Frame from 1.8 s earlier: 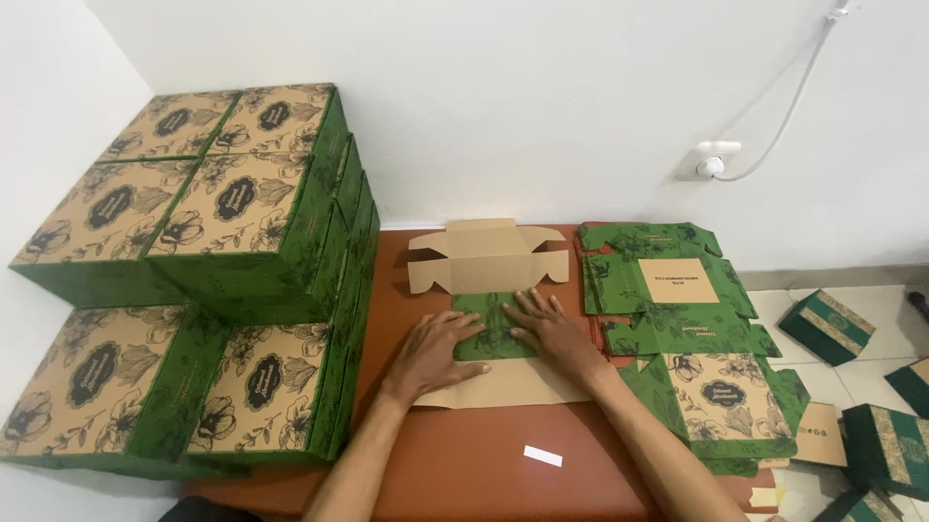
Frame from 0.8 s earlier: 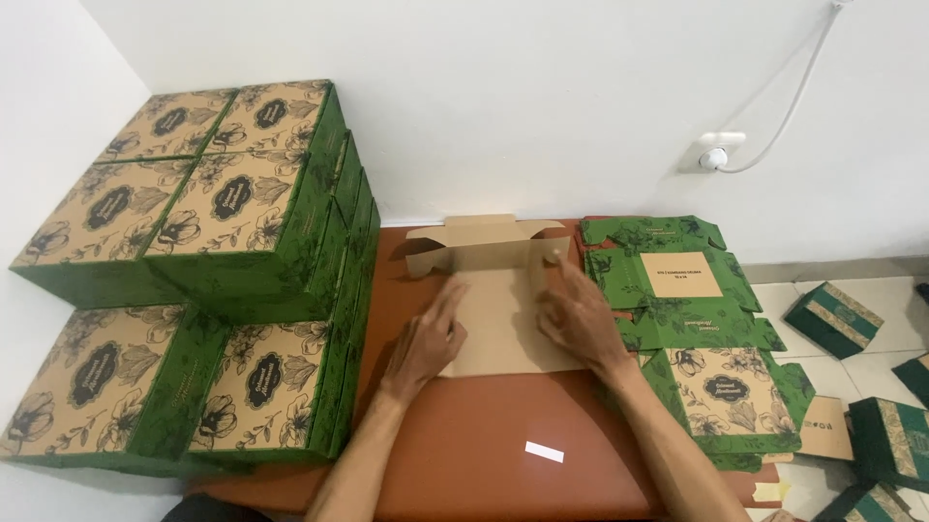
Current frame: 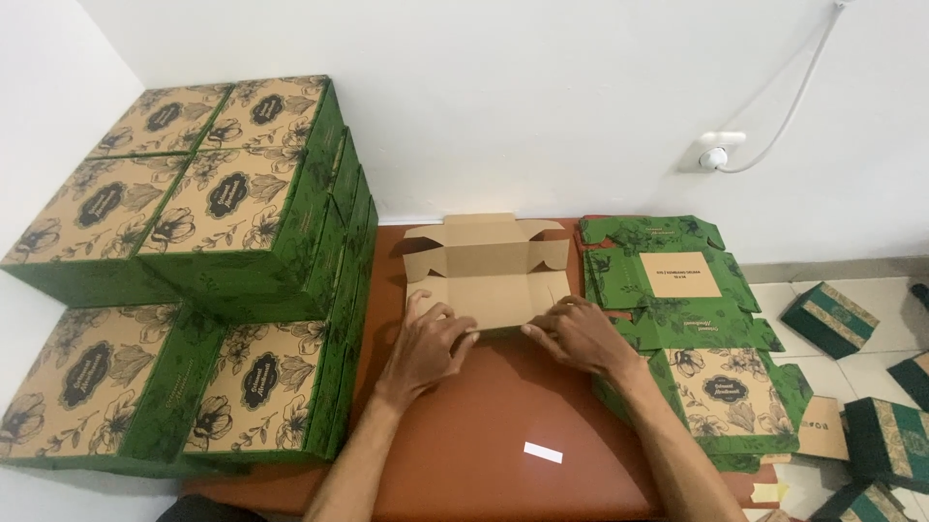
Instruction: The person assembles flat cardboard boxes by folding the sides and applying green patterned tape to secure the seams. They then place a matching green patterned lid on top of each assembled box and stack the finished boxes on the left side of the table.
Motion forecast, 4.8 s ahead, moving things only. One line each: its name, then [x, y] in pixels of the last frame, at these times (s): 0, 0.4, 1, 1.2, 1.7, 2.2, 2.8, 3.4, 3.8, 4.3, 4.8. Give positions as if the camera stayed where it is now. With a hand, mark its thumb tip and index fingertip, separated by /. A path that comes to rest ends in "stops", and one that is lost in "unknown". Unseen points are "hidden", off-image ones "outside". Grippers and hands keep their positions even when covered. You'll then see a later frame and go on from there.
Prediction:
green and tan floral cardboard box: [488, 294] [489, 297] [488, 295] [484, 292] [494, 296] [493, 297] [498, 305] [550, 270] [548, 271] [550, 272] [542, 272]
left hand: [474, 339]/[474, 333] [487, 346]/[496, 307] [491, 341]/[486, 293] [487, 329]/[485, 309] [483, 328]/[485, 313] [515, 366]/[519, 319] [507, 414]/[500, 373] [475, 336]/[484, 311] [454, 316]/[466, 312] [474, 323]/[480, 324] [475, 320]/[481, 321]
right hand: [525, 333]/[532, 334] [508, 323]/[506, 291] [521, 321]/[521, 289] [557, 312]/[546, 286] [520, 347]/[513, 310] [515, 358]/[515, 327] [558, 280]/[571, 248] [620, 277]/[636, 251] [514, 365]/[511, 320] [534, 326]/[527, 302] [538, 306]/[530, 298]

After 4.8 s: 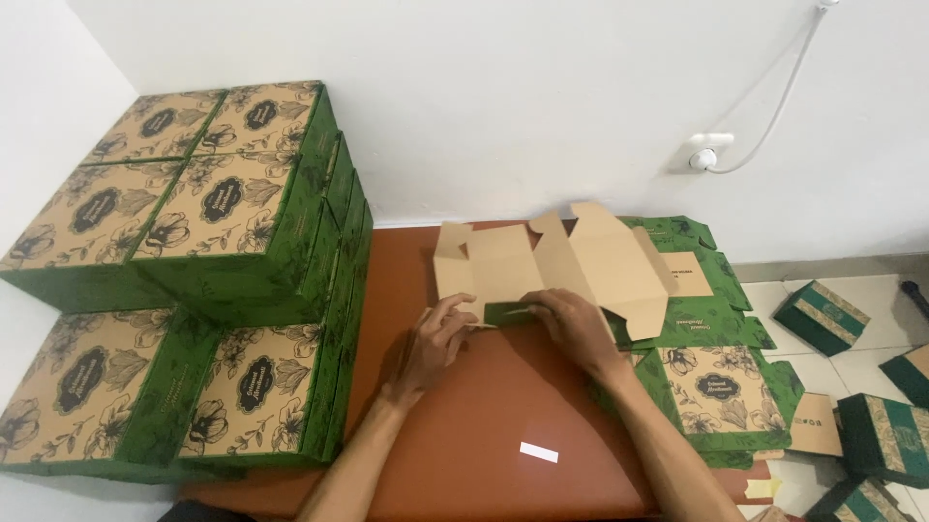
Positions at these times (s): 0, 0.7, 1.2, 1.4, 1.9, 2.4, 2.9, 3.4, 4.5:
green and tan floral cardboard box: [534, 273] [523, 286] [509, 280] [503, 278] [502, 278] [500, 278] [496, 278] [465, 277] [491, 291]
left hand: [469, 322]/[475, 323] [487, 333]/[484, 319] [473, 319]/[470, 310] [475, 320]/[472, 311] [479, 324]/[479, 316] [485, 328]/[482, 323] [487, 328]/[482, 326] [485, 331]/[481, 320] [487, 360]/[477, 297]
right hand: [531, 307]/[523, 299] [494, 330]/[487, 310] [571, 378]/[546, 308] [556, 341]/[547, 313] [519, 311]/[532, 308] [509, 319]/[513, 315] [500, 331]/[507, 321] [489, 328]/[492, 317] [506, 333]/[509, 319]

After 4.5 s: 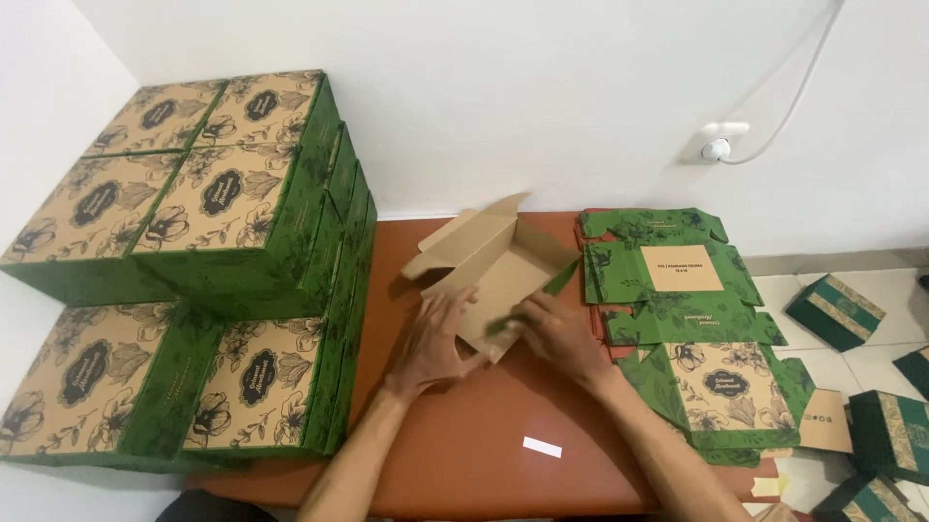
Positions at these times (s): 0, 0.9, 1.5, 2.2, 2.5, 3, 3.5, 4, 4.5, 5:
green and tan floral cardboard box: [496, 284] [471, 279] [484, 268] [481, 268] [475, 274] [483, 279] [488, 312] [492, 311] [494, 305] [497, 301]
left hand: [491, 354]/[482, 290] [484, 325]/[486, 296] [467, 311]/[488, 302] [470, 310]/[469, 301] [472, 308]/[466, 288] [455, 311]/[481, 310] [420, 292]/[416, 269] [431, 284]/[430, 284] [424, 286]/[422, 279] [446, 295]/[437, 262]
right hand: [512, 326]/[515, 312] [511, 321]/[520, 316] [526, 302]/[535, 299] [516, 302]/[525, 301] [501, 316]/[508, 316] [517, 301]/[517, 292] [575, 269]/[555, 286] [569, 267]/[596, 241] [574, 267]/[579, 264] [552, 278]/[555, 256]

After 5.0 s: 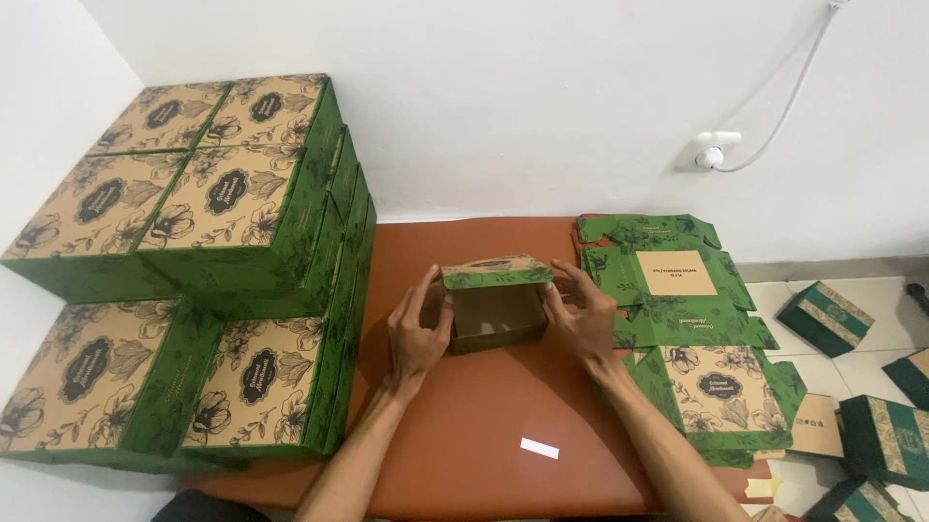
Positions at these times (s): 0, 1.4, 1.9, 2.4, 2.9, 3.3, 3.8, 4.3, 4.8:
left hand: [446, 297]/[437, 264] [452, 308]/[456, 273] [457, 310]/[460, 274] [453, 310]/[458, 273] [464, 335]/[462, 280] [478, 317]/[488, 301] [486, 330]/[485, 313] [489, 337]/[458, 274] [483, 346]/[446, 271]
right hand: [550, 281]/[553, 259] [552, 292]/[542, 309] [562, 276]/[558, 248] [557, 299]/[542, 267] [527, 321]/[516, 287] [515, 314]/[510, 299] [512, 327]/[506, 301] [508, 327]/[506, 308] [510, 319]/[504, 301]

